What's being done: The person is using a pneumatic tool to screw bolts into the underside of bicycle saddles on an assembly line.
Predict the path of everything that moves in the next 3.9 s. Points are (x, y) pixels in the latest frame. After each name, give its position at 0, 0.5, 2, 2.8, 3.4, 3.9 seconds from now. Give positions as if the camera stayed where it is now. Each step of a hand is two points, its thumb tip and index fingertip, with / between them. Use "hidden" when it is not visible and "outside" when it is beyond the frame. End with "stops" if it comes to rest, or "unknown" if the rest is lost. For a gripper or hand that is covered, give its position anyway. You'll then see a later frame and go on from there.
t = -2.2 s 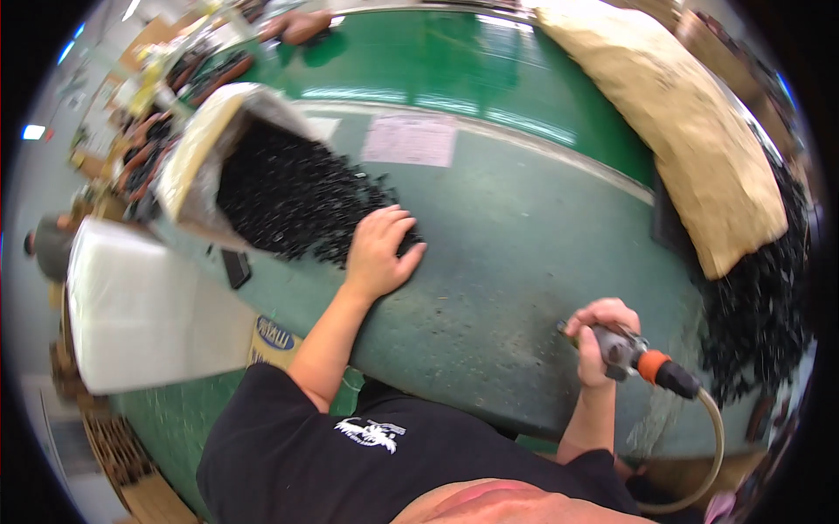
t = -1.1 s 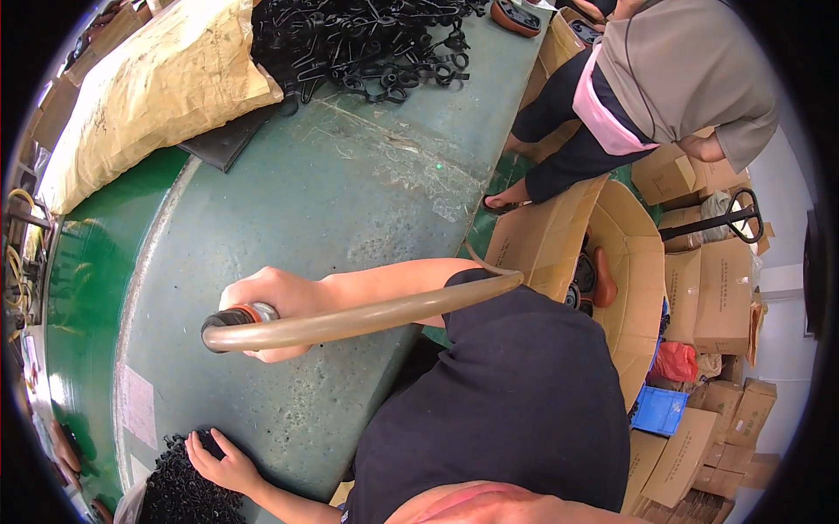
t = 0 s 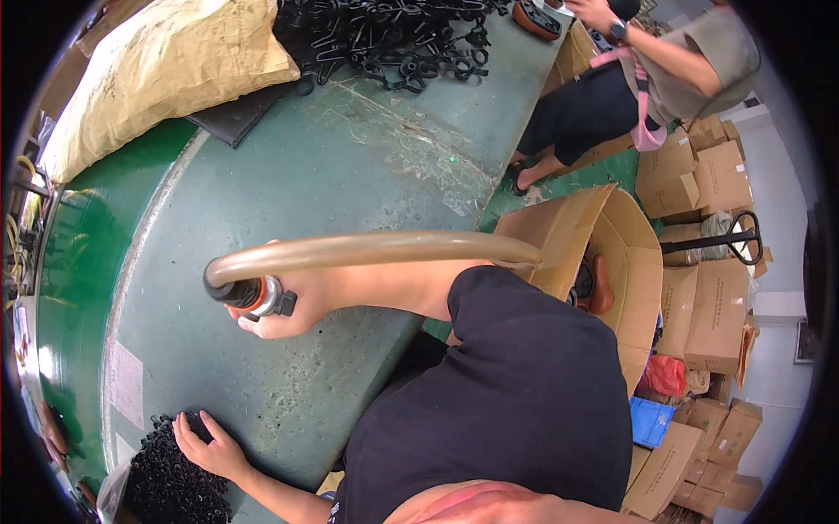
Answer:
pneumatic screwdriver with hose: (262, 296) (270, 282) (279, 278) (290, 265) (288, 220) hidden
right hand: (250, 328)/(237, 312) (248, 314)/(239, 301) (255, 313)/(241, 296) (265, 291)/(244, 274) (274, 199)/(260, 197) (233, 262)/(224, 254)

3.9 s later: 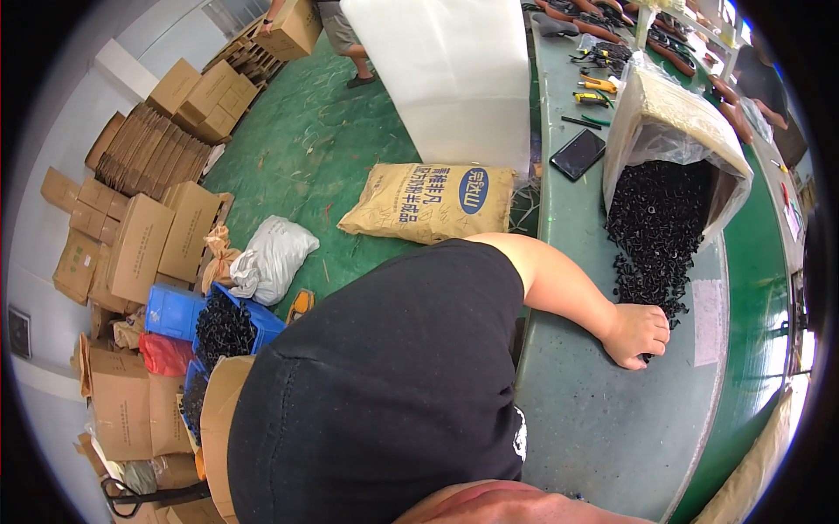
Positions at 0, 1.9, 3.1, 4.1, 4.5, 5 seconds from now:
left hand: (638, 365)/(652, 352) (639, 365)/(653, 352) (641, 367)/(653, 353) (634, 361)/(655, 349) (639, 364)/(669, 348) (633, 350)/(662, 337)
right hand: outside outside outside outside (598, 521)/outside (606, 513)/(613, 522)

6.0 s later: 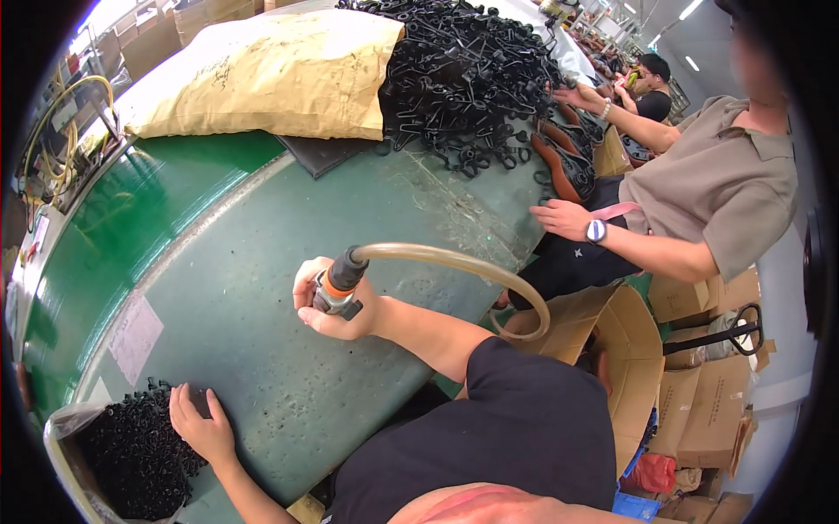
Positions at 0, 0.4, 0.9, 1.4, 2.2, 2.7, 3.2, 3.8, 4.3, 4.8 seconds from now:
pneumatic screwdriver with hose: (333, 295) (338, 280) (334, 282) (328, 289) (328, 288) (317, 299) (455, 380) (492, 298) (426, 286) (453, 386)
brown and black bicycle saddle: (557, 170) (557, 170) (557, 170) (557, 170) (557, 170) (557, 170) (557, 170) (557, 170) (402, 261) (334, 386)
left hand: (203, 396)/(182, 387) (203, 394)/(183, 385) (203, 394)/(181, 386) (203, 395)/(192, 389) (202, 394)/(193, 388) (190, 399)/(182, 393) (321, 427)/(324, 414) (349, 409)/(337, 387) (310, 395)/(298, 379) (313, 393)/(283, 377)
right hand: (303, 316)/(299, 297) (307, 304)/(304, 282) (304, 306)/(302, 283) (301, 313)/(298, 293) (301, 312)/(299, 292) (292, 317)/(289, 301) (410, 418)/(404, 392) (469, 292)/(468, 278) (402, 314)/(404, 303) (439, 426)/(424, 403)

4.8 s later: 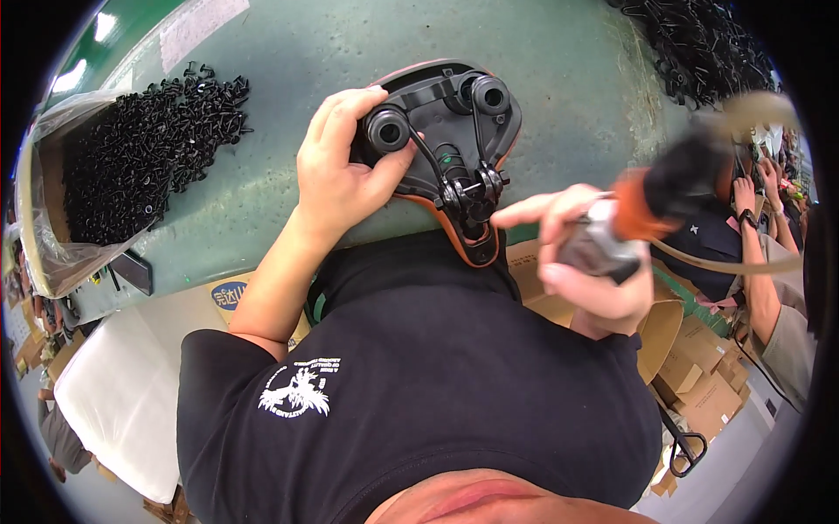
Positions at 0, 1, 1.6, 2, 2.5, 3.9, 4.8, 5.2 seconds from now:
pneumatic screwdriver with hose: (606, 242) (422, 215) (376, 212) (607, 231) (688, 264) (646, 187) (670, 181) (637, 147)
brown and black bicycle saddle: (446, 144) (436, 149) (424, 146) (432, 153) (432, 153) (438, 165) outside hidden
brown and black bicycle saddle: (781, 199) (781, 199) (781, 199) (781, 199) (781, 199) (781, 199) (781, 199) (615, 87)
left hand: (404, 141)/(387, 96) (404, 146)/(377, 115) (405, 159)/(374, 120) (249, 129)/(235, 133) (269, 115)/(266, 122) (444, 134)/(453, 99) (159, 15)/(157, 17) (242, 146)/(233, 137)
right hand: (553, 275)/(555, 236) (428, 206)/(388, 150) (377, 205)/(311, 151) (591, 248)/(655, 190) (678, 307)/(730, 270) (562, 148)/(600, 97) (654, 150)/(662, 147) (615, 129)/(619, 117)

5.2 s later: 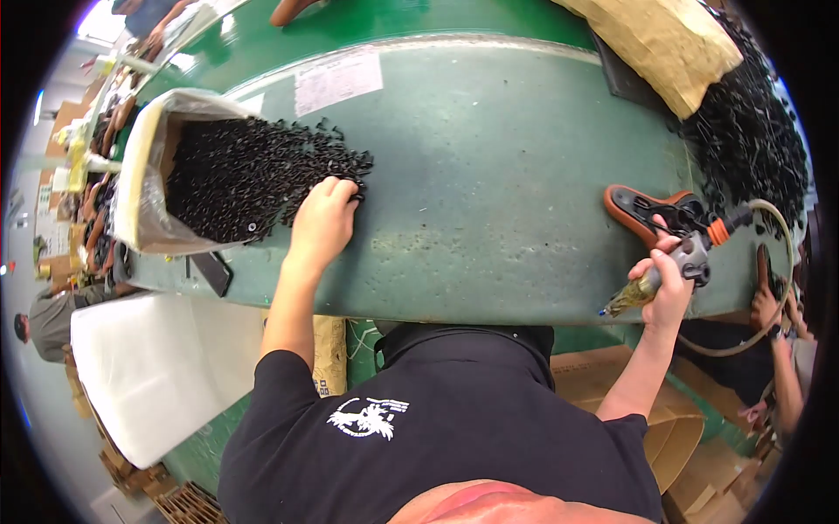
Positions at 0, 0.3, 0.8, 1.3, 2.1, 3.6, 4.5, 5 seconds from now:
pneumatic screwdriver with hose: (671, 269) (596, 280) (699, 343) (653, 367) (611, 308) (639, 342) (698, 383) (691, 347)
brown and black bicycle saddle: (658, 216) (542, 214) (537, 248) (537, 248) (537, 245) (529, 253) (529, 253) (528, 267)
left hand: (356, 205)/(351, 195) (363, 187)/(360, 180) (358, 184)/(355, 182) (499, 290)/(515, 277) (515, 226)/(515, 193) (376, 184)/(362, 181) (547, 291)/(561, 286) (534, 241)/(566, 210)
right hand: (655, 253)/(660, 243) (565, 311)/(568, 283) (658, 353)/(675, 316) (625, 394)/(662, 355) (584, 295)/(609, 255) (632, 358)/(656, 318) (664, 416)/(710, 390) (661, 339)/(712, 301)

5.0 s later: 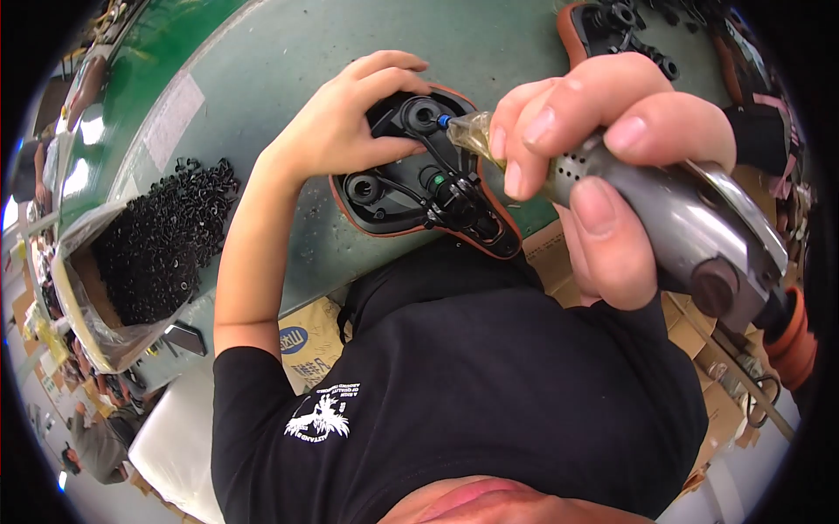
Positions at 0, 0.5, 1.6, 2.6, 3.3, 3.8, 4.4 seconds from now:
pneumatic screwdriver with hose: (655, 210) (522, 140) (605, 104) (573, 315) (502, 301) (514, 255) (395, 195)
brown and black bicycle saddle: (419, 173) (414, 185) (91, 96) (91, 96) hidden hidden hidden
brown and black bicycle saddle: (610, 37) (610, 37) (581, 48) (390, 140) (390, 140) (401, 147) (402, 146)
small black bolt: hidden hidden hidden (357, 206) (280, 217) (289, 180) (263, 189)
left hand: (409, 142)/(424, 89) (426, 143)/(421, 111) (245, 199)/(234, 192) (318, 223)/(322, 207) (355, 189)/(311, 152) (366, 139)/(327, 124) (367, 148)/(333, 121)
right hand: (593, 206)/(654, 93) (436, 137)/(440, 109) (573, 99)/(578, 82) (546, 359)/(590, 288) (497, 360)/(559, 334) (529, 268)/(541, 110) (427, 181)/(296, 122)

